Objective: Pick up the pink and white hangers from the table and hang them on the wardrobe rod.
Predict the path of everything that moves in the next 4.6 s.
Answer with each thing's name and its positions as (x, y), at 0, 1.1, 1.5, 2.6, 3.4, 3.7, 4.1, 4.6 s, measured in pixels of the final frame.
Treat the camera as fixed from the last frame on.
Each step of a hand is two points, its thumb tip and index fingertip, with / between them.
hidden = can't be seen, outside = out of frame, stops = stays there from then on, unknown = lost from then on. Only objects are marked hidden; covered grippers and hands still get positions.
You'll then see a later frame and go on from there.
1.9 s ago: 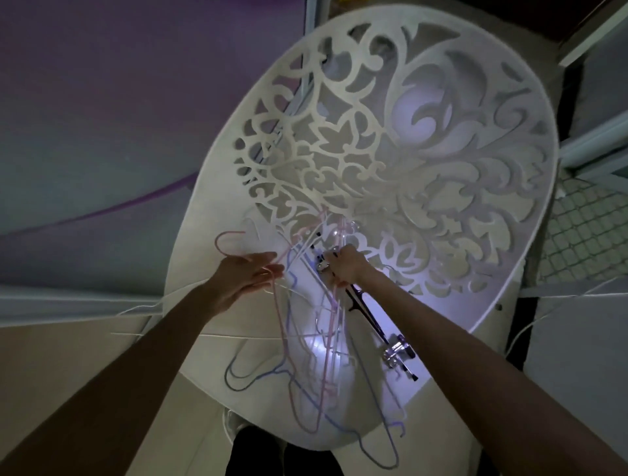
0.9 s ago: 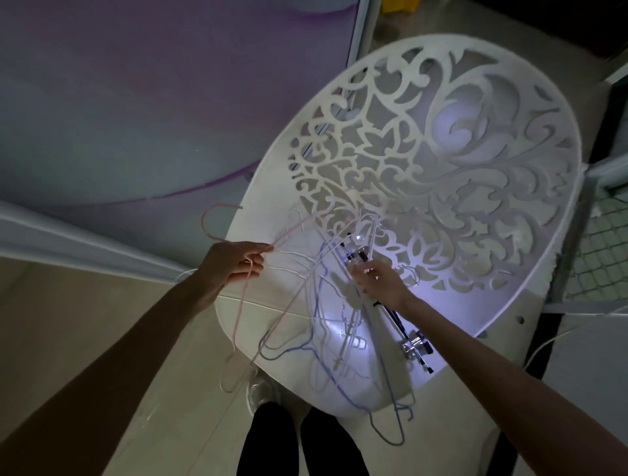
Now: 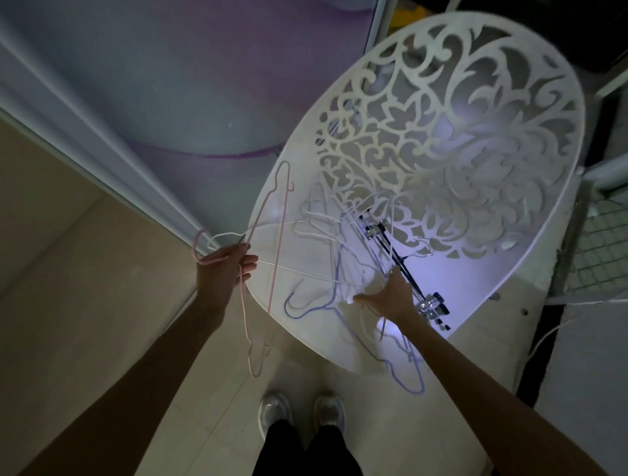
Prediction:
pink wire hanger: (261, 267) (271, 263) (264, 255) (291, 279) (255, 325) (299, 305) (305, 309) outside
white wire hanger: (378, 265) (387, 272) (376, 266) (404, 290) (459, 222) (446, 243) (455, 245) (326, 293)
left hand: (246, 246)/(252, 249) (254, 240)/(259, 237) (244, 237)/(248, 234) (276, 252)/(283, 253) (243, 263)/(249, 266) (284, 265)/(289, 267) (298, 266)/(304, 265) (125, 421)/(111, 434)
right hand: (350, 298)/(391, 270) (371, 264)/(402, 250) (349, 267)/(386, 250) (394, 312)/(395, 274) (494, 229)/(493, 238) (457, 248)/(461, 260) (459, 255)/(423, 256) (372, 344)/(376, 382)

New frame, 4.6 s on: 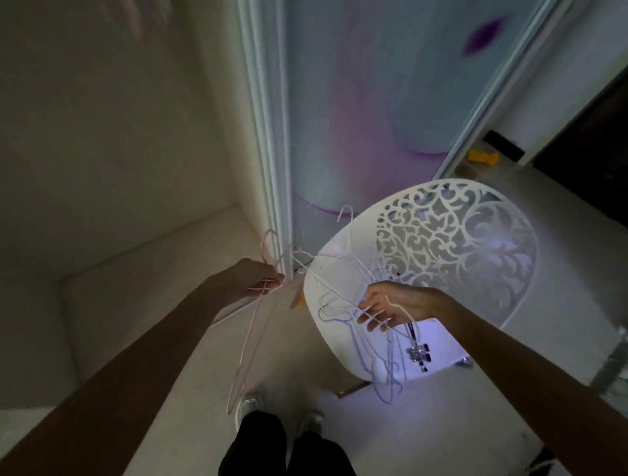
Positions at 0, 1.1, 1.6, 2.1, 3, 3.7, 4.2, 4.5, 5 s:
pink wire hanger: (257, 312) outside outside outside outside outside outside outside outside
white wire hanger: (353, 280) outside outside outside outside outside stops
left hand: (281, 277)/(279, 276) outside outside outside outside outside outside outside outside
right hand: (365, 298)/(362, 313) outside outside outside outside outside outside outside outside

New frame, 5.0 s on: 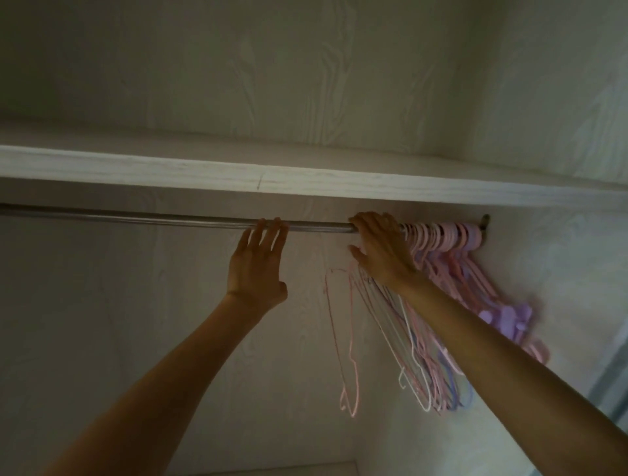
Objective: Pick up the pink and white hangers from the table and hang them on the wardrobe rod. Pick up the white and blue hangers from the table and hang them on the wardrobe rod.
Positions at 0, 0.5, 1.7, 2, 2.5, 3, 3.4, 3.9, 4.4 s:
pink wire hanger: (343, 329) (386, 319) hidden hidden hidden hidden hidden hidden hidden
left hand: (287, 276)/(284, 214) (282, 284)/(281, 218) outside outside outside outside outside outside outside
right hand: (353, 248)/(353, 222) (399, 255)/(403, 220) outside outside outside outside outside outside outside

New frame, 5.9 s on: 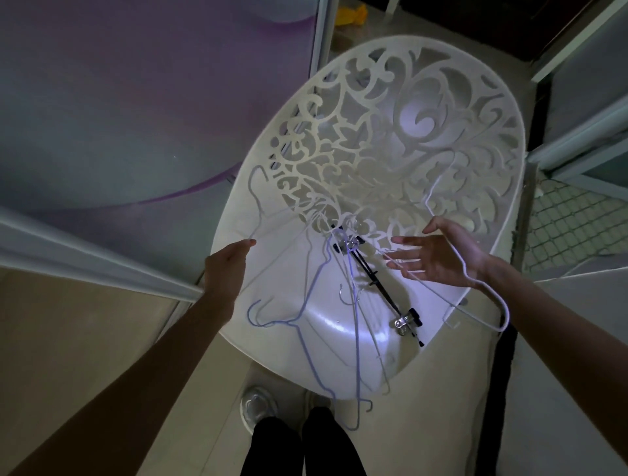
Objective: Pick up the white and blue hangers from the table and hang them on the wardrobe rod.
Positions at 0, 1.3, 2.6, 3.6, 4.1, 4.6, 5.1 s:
white wire hanger: (245, 265) (256, 282) (251, 327) hidden hidden hidden hidden
white wire hanger: (432, 255) (416, 236) (537, 190) outside hidden hidden hidden
left hand: (248, 242)/(254, 239) (262, 253)/(255, 234) (256, 267)/(273, 270) unknown
right hand: (420, 236)/(390, 241) (409, 183)/(404, 196) outside/(578, 108) unknown

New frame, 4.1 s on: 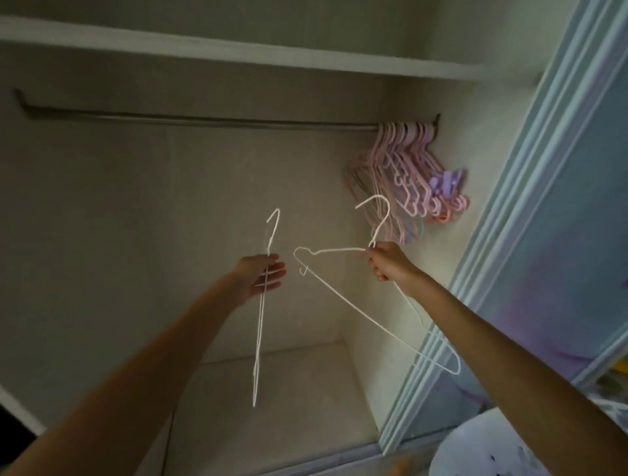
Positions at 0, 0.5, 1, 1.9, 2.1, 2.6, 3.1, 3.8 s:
white wire hanger: (262, 309) (283, 239) (267, 225) (290, 216) (298, 215) (347, 196) (360, 190) (372, 196)
white wire hanger: (373, 285) (360, 182) (345, 201) (376, 200) stops
left hand: (275, 261)/(280, 259) (290, 194)/(292, 194) (279, 184)/(283, 185) (305, 177)/(310, 181) (316, 173)/(321, 179) (335, 142)/(335, 150) (308, 159)/(311, 125) (318, 161)/(316, 117)
right hand: (368, 249)/(369, 258) (354, 139)/(354, 144) (340, 165)/(342, 166) (363, 142)/(376, 111) (328, 165)/(339, 174) (341, 166)/(338, 171) (348, 141)/(363, 113) (377, 157)/(386, 130)

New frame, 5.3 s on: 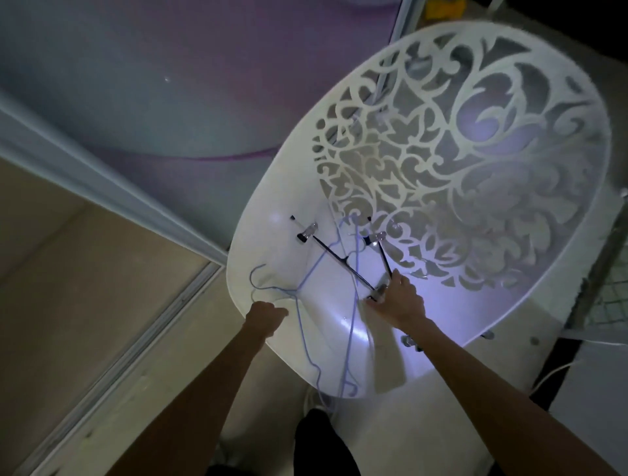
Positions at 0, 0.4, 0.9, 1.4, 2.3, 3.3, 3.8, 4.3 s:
blue wire hanger: (326, 299) (327, 300) (279, 292) (265, 300) hidden hidden hidden hidden
white wire hanger: (332, 306) (334, 296) (287, 292) (267, 306) hidden hidden hidden hidden
black metal clip hanger: (341, 262) (342, 257) (369, 253) (368, 259) hidden hidden hidden hidden
black metal clip hanger: (391, 280) (385, 283) (403, 279) (398, 294) hidden hidden hidden hidden
left hand: (294, 308)/(280, 313) (307, 306)/(306, 313) (257, 263)/(262, 267) (250, 264)/(259, 263) unknown
right hand: (366, 298)/(394, 274) (368, 285)/(378, 273) (398, 285)/(401, 274) (385, 298)/(396, 286) unknown

